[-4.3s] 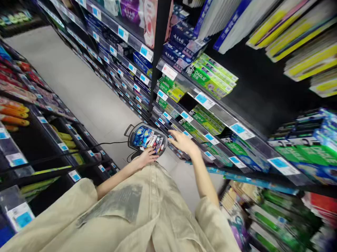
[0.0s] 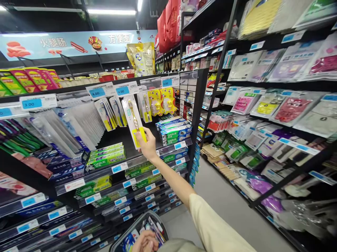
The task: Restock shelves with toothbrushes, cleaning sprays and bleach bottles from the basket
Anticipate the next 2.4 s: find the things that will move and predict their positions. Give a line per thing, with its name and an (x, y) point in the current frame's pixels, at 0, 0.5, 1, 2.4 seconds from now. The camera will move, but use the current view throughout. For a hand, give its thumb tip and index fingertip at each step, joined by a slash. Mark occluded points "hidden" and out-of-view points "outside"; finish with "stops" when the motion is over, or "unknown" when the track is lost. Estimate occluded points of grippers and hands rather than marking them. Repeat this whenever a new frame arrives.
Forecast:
white and yellow toothbrush pack, gold brush: (135, 122) (133, 119) (133, 115) (123, 128)
right hand: (136, 132)/(137, 129) (134, 128)/(136, 126) (133, 120)/(135, 121) (125, 238)/(123, 241)

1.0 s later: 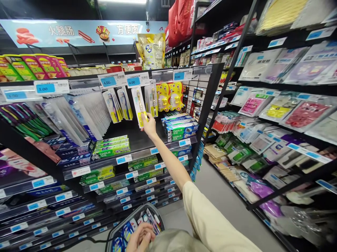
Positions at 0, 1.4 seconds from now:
white and yellow toothbrush pack, gold brush: (140, 108) (130, 121)
left hand: (149, 231)/(153, 229) outside
right hand: (140, 113)/(141, 115) (127, 225)/(125, 228)

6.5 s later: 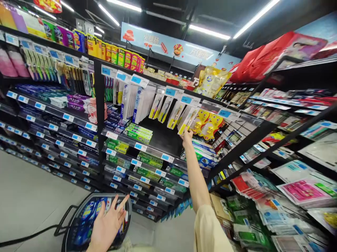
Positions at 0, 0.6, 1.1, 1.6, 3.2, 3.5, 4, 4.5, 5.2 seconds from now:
white and yellow toothbrush pack, blue brush: hidden hidden hidden hidden (121, 214) (117, 214) (98, 237) (98, 249) outside
left hand: (109, 205)/(116, 198) (105, 213)/(117, 206) (99, 227)/(90, 244) outside outside outside (109, 245)/(110, 249) (97, 248)/(94, 251) outside
right hand: (186, 128)/(187, 128) (159, 172)/(173, 159) (122, 219)/(123, 225) (117, 246)/(117, 240) (115, 228)/(116, 231) (115, 228)/(116, 231) (123, 238)/(123, 234) outside (108, 244)/(106, 245)

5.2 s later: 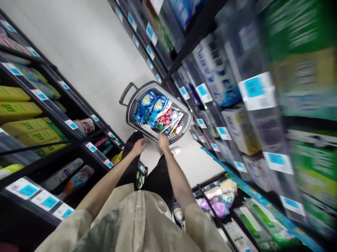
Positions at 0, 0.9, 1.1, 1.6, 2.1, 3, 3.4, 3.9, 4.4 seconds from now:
white and yellow toothbrush pack, blue brush: (150, 137) outside outside hidden hidden hidden hidden hidden hidden
left hand: (147, 144)/(146, 141) outside unknown
right hand: (159, 137)/(158, 135) outside outside unknown

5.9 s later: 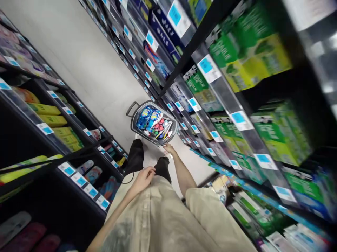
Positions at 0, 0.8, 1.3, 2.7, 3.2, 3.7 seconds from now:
left hand: (154, 173)/(156, 172) (143, 164)/(144, 169) (148, 165)/(149, 168) unknown
right hand: (162, 147)/(163, 144) (155, 135)/(155, 136) (155, 138)/(155, 138) (234, 240)/(237, 208) (271, 248)/(263, 224) outside

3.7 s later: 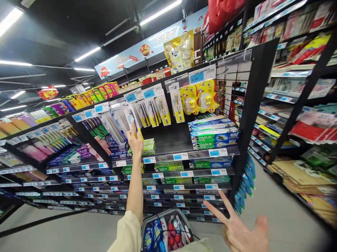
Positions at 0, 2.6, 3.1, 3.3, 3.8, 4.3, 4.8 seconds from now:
white and yellow toothbrush pack, blue brush: (133, 123) hidden hidden hidden hidden (139, 117) (139, 117)
white and yellow toothbrush pack, dark brush: hidden (183, 231) (179, 230) (180, 237) (186, 235) (183, 204) (158, 191)
right hand: (255, 210)/(218, 193) outside/(186, 248) (185, 251)/(186, 242) outside/(186, 244) outside (176, 211)/(177, 205) (147, 193)/(150, 194)

